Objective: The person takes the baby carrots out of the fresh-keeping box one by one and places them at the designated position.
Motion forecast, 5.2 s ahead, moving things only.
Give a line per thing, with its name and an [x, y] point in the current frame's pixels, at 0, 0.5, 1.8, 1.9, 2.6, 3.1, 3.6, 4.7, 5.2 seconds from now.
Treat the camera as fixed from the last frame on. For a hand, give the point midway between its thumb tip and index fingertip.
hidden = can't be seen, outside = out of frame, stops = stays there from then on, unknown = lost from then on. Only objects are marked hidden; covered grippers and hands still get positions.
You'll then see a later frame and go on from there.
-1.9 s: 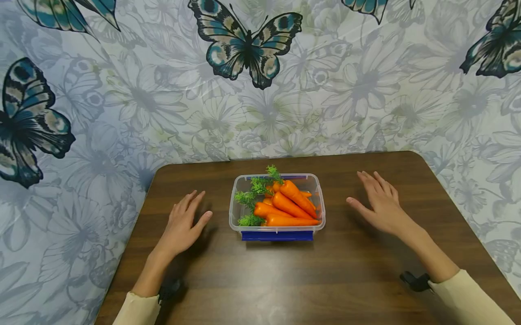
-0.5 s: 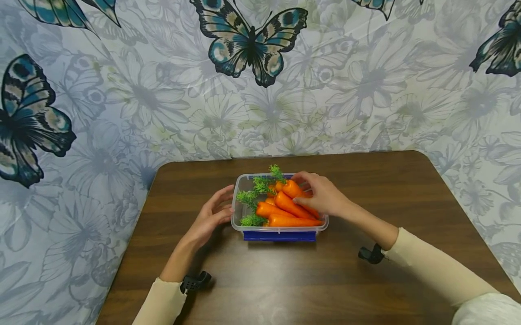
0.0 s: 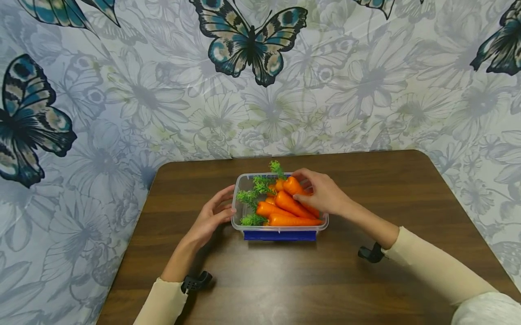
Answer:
orange toy carrot with green top: [300, 194] [309, 185] [366, 179] [369, 180] [394, 184] [411, 183] [427, 183] [436, 180] [436, 180]
right hand: [285, 187] [297, 172] [357, 165] [360, 165] [382, 168] [402, 168] [419, 170] [425, 171] [426, 172]

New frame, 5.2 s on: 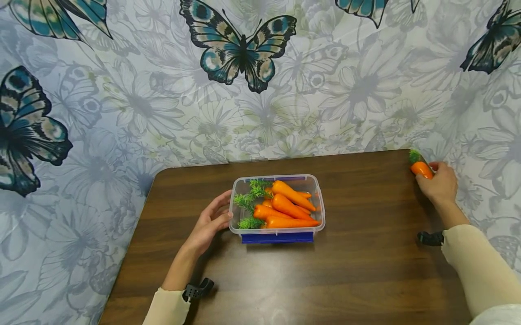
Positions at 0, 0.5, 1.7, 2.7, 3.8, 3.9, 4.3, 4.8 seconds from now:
orange toy carrot with green top: [288, 223] [288, 223] [288, 223] [288, 223] [294, 218] [295, 217] [294, 211] [294, 207]
right hand: [419, 169] [395, 163] [320, 180] [287, 220] [284, 216] [284, 214] [284, 210] [285, 206]

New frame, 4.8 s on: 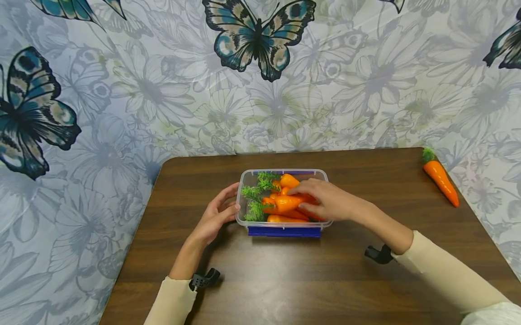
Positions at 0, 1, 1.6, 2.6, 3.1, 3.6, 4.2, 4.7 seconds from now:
orange toy carrot with green top: [296, 202] [330, 177] [355, 175] [388, 180] [403, 180] [421, 183] [427, 185] [429, 183]
right hand: [286, 201] [322, 176] [349, 173] [381, 176] [395, 176] [415, 178] [418, 181] [422, 177]

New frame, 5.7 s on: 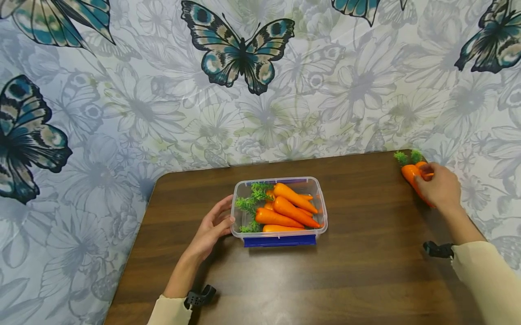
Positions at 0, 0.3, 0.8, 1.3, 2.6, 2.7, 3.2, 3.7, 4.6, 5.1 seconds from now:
orange toy carrot with green top: [292, 211] [292, 211] [292, 211] [292, 211] [292, 211] [292, 211] [292, 212] [291, 211] [290, 210] [292, 201]
right hand: [411, 172] [400, 171] [369, 173] [337, 181] [286, 203] [284, 204] [279, 208] [278, 208] [277, 207] [279, 196]

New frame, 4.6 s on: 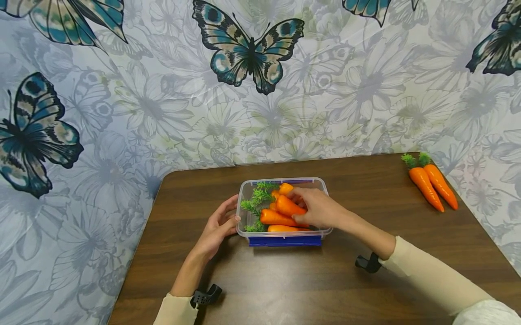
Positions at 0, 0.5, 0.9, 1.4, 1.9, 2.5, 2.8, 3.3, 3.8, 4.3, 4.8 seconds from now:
orange toy carrot with green top: [296, 210] [298, 201] [305, 198] [321, 194] [338, 194] [356, 195] [366, 197] [378, 196] [388, 193] [396, 192] [404, 192]
right hand: [283, 207] [285, 196] [292, 192] [310, 186] [327, 184] [346, 185] [355, 186] [367, 186] [378, 184] [387, 183] [396, 184]

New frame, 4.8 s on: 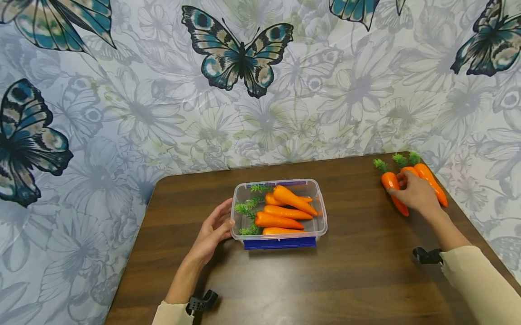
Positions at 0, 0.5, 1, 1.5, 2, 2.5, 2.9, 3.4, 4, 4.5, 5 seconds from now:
right hand: [387, 184] [393, 183] [396, 183] [396, 183] [395, 184] [396, 183] [397, 184] [397, 183] [371, 179] [335, 179] [313, 183]

